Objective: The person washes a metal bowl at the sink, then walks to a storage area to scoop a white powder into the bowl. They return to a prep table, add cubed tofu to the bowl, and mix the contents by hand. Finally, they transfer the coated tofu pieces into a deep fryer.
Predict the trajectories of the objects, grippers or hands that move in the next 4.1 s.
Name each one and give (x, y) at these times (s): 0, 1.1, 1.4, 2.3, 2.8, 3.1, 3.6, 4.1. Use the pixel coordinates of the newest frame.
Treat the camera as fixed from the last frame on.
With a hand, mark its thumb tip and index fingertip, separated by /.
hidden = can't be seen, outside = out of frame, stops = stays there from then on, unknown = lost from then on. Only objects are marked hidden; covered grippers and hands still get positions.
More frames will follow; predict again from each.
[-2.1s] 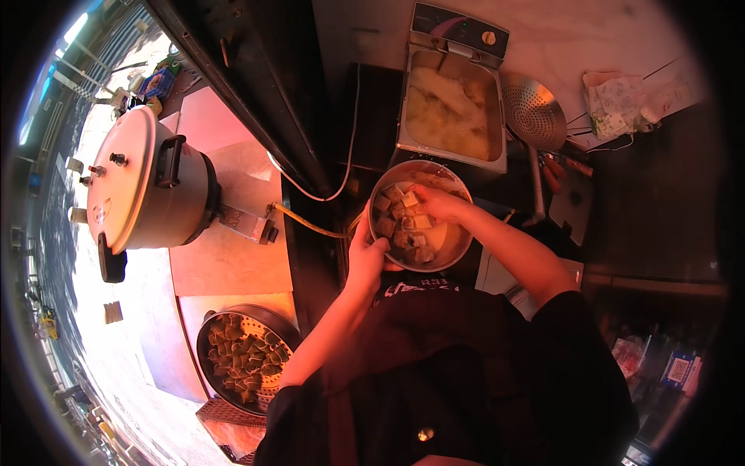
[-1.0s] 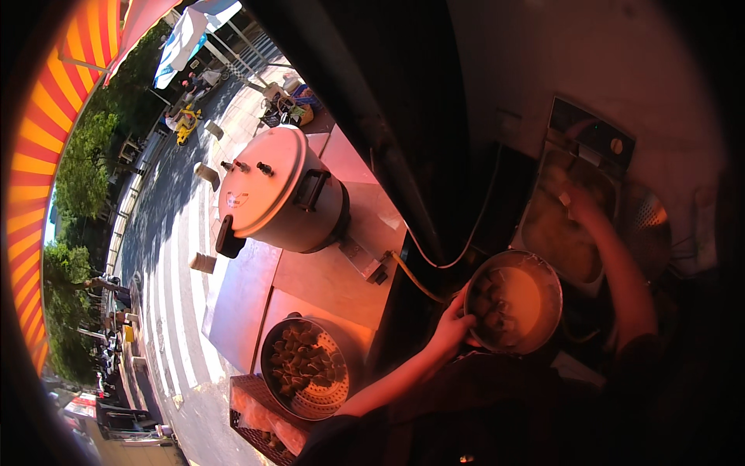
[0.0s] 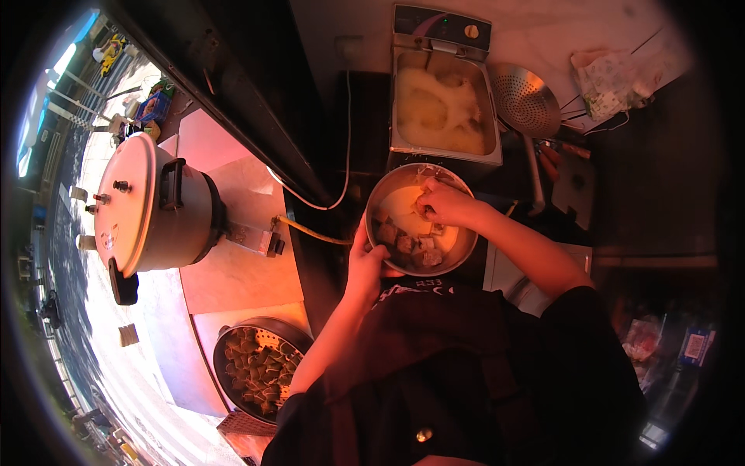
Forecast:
metal mixing bowl: (421, 219) (407, 233) (407, 235) (414, 230) (419, 227) stops
left hand: (386, 252)/(371, 209) (377, 267)/(358, 225) (377, 267)/(357, 224) (381, 261)/(365, 218) (383, 257)/(369, 214) (385, 258)/(371, 214) (389, 257)/(373, 212) (390, 254)/(377, 211)
right hand: (425, 218)/(411, 203) (402, 226)/(399, 200) (411, 243)/(411, 211) (410, 234)/(395, 217) (408, 217)/(410, 197) (410, 234)/(416, 218) (408, 233)/(407, 200) (411, 233)/(400, 204)

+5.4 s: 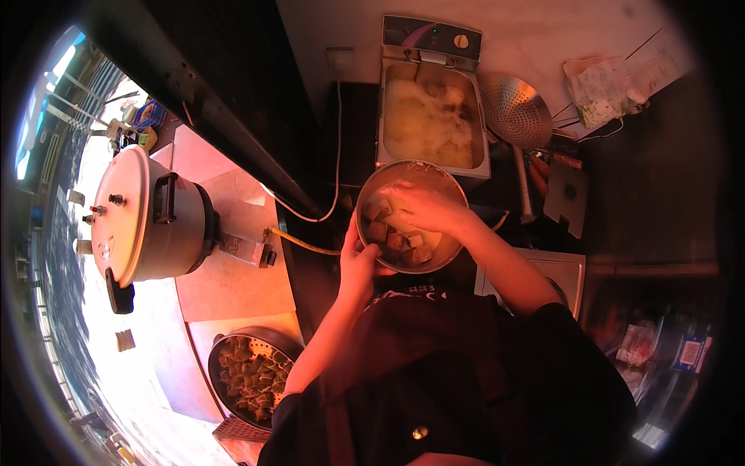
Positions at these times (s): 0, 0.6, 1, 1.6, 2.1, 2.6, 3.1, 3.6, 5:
metal mixing bowl: (412, 217) (423, 236) (420, 237) (420, 237) (419, 240) (426, 237) stops
left hand: (378, 253)/(361, 210) (384, 265)/(372, 221) (382, 267)/(371, 222) (385, 260)/(373, 218) (386, 258)/(379, 214) (393, 257)/(383, 213) (393, 260)/(383, 215) (396, 259)/(388, 215) (395, 254)/(381, 211)
right hand: (402, 211)/(388, 194) (420, 240)/(400, 226) (415, 238)/(409, 209) (429, 252)/(407, 237) (413, 250)/(395, 235) (424, 237)/(407, 217) (423, 227)/(406, 217) (432, 236)/(424, 220) (430, 229)/(415, 208)

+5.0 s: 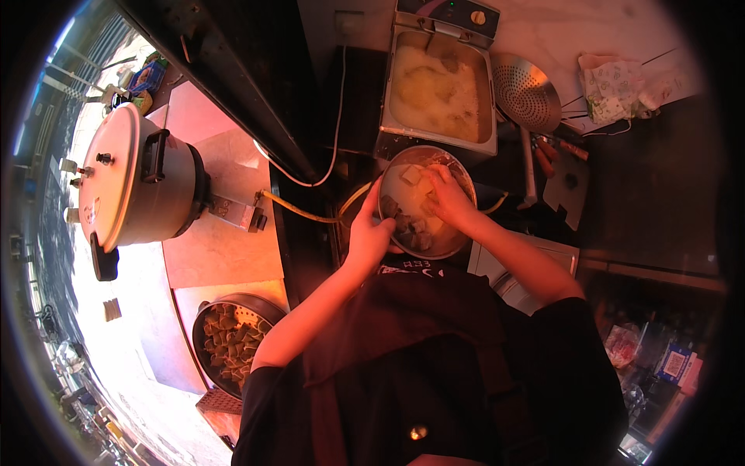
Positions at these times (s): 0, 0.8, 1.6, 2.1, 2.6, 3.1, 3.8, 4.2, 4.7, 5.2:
metal mixing bowl: (427, 203) (431, 200) (427, 185) (426, 185) (424, 199) (425, 205) (426, 203) (429, 203) stops
handful of battered tofu cubes: (428, 193) (414, 191) (451, 99) hidden hidden hidden hidden hidden hidden hidden
right hand: (429, 202)/(416, 178) (424, 205)/(408, 183) (455, 111)/(442, 90) (452, 154)/(448, 142) (416, 246)/(404, 215) (428, 216)/(407, 204) (418, 224)/(415, 207) (439, 212)/(423, 199) (439, 213)/(416, 202) (431, 220)/(418, 200)

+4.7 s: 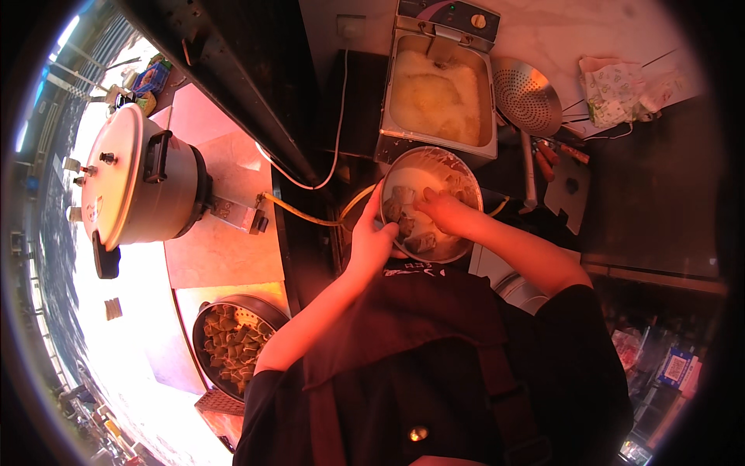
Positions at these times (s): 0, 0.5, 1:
metal mixing bowl: (431, 205) (431, 202) (422, 188)
handful of battered tofu cubes: (418, 205) (426, 209) (429, 176)
left hand: (395, 232)/(384, 183) (395, 227)/(384, 180) (384, 221)/(371, 173)
right hand: (440, 216)/(416, 206) (431, 224)/(418, 203) (432, 188)/(422, 174)

